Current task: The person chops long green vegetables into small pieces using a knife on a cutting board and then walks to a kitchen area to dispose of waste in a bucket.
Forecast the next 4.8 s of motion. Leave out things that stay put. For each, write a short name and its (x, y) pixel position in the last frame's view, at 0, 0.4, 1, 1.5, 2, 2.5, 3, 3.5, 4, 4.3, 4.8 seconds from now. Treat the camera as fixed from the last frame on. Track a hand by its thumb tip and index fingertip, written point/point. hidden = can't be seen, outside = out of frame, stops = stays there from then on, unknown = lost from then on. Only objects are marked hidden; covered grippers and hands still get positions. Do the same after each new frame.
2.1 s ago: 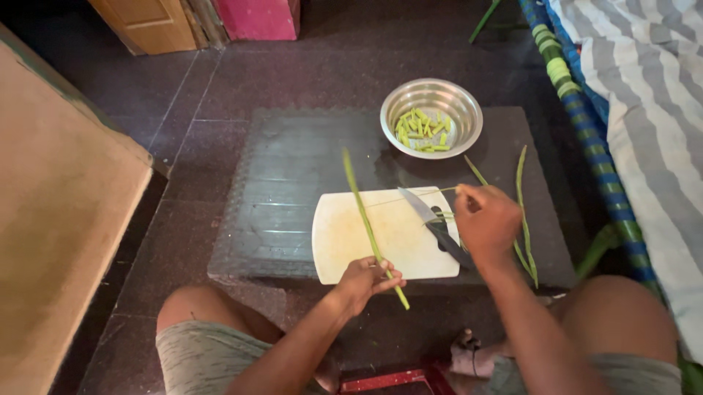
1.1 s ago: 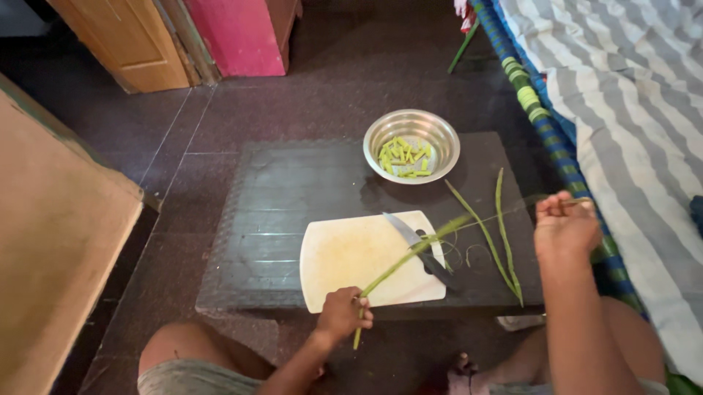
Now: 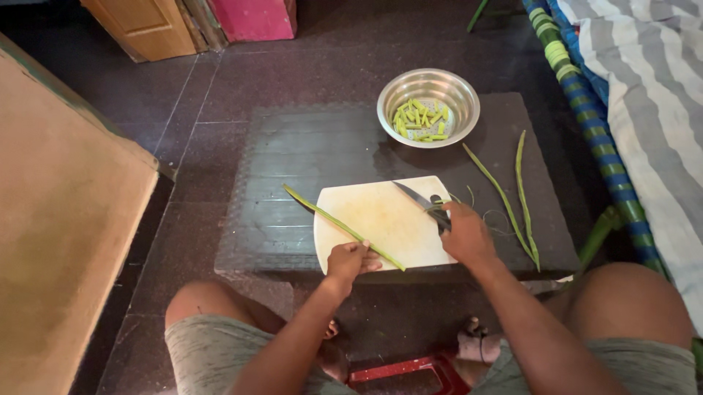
long green drumstick pod: (343, 226) (347, 234) (336, 237) (328, 241) (322, 242) (321, 242) (319, 237) (317, 229) (315, 219) (319, 213) (333, 223)
black-handled kitchen knife: (431, 208) (483, 191) (440, 227) (441, 239) (414, 258) (391, 253) (402, 212) (389, 236) stops
left hand: (366, 241)/(373, 250) (358, 245)/(362, 242) (369, 255)/(369, 251) (374, 255)/(367, 241) (372, 249)/(372, 244) (372, 243)/(374, 237) (362, 233)/(370, 232) (355, 230)/(374, 220) (367, 232)/(390, 221) (382, 230)/(394, 224) (395, 226)/(396, 218)
right hand: (448, 230)/(447, 207) (481, 213)/(513, 184) (443, 252)/(442, 255) (435, 254)/(443, 257) (419, 277)/(428, 274) (400, 287)/(406, 272) (405, 228)/(413, 219) (405, 239)/(405, 217) (408, 244)/(406, 223) (405, 237)/(399, 227) (405, 230)/(402, 226)

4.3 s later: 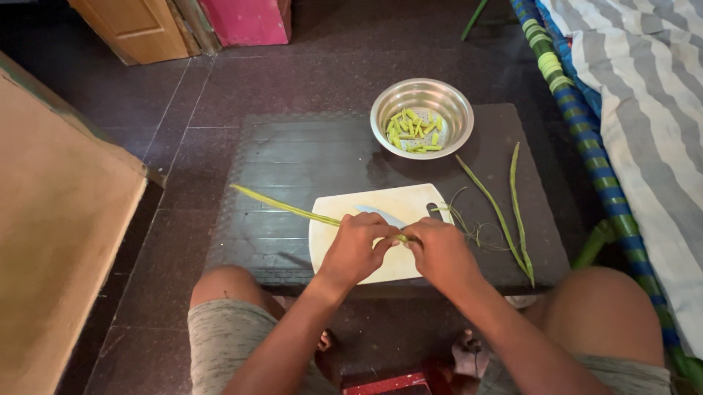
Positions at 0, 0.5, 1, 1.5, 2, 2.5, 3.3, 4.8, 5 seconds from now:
long green drumstick pod: (322, 218) (336, 229) (323, 231) (312, 245) (310, 249) (301, 246) (307, 241) (375, 268) (377, 270)
short green pod scrap with fibre: hidden (406, 240) (430, 211) (423, 209) (414, 222) (411, 234) (386, 235) (387, 227) (382, 240)
left hand: (385, 236)/(398, 229) (398, 231)/(400, 223) (379, 225)/(379, 216) (366, 234)/(366, 223) (369, 239)/(369, 228) (362, 236)/(363, 226) (365, 239)/(374, 232) (376, 226)/(389, 234) (360, 227)/(373, 236)
right hand: (408, 242)/(402, 232) (408, 236)/(405, 231) (436, 208)/(431, 207) (436, 205)/(425, 204) (423, 226)/(411, 219) (416, 237)/(409, 230) (386, 231)/(383, 246) (391, 228)/(386, 247) (387, 240)/(386, 256)

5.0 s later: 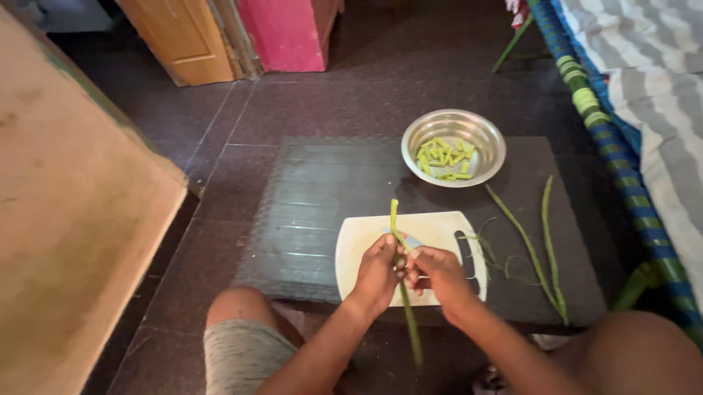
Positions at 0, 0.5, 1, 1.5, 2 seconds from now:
long green drumstick pod: (402, 283) (387, 268) (357, 261) (365, 270) (345, 272)
black-handled kitchen knife: (413, 244) (413, 244) (413, 244) (413, 244) (478, 257)
short green pod scrap with fibre: (411, 253) (415, 261) (503, 265) hidden hidden
left hand: (391, 239)/(402, 250) (368, 235)/(375, 236) (333, 229)/(337, 226) (394, 256)/(398, 242) (383, 272)/(394, 265)
right hand: (415, 254)/(412, 270) (424, 268)/(427, 285) (523, 272)/(514, 273) (448, 289)/(444, 257) (460, 286)/(457, 239)

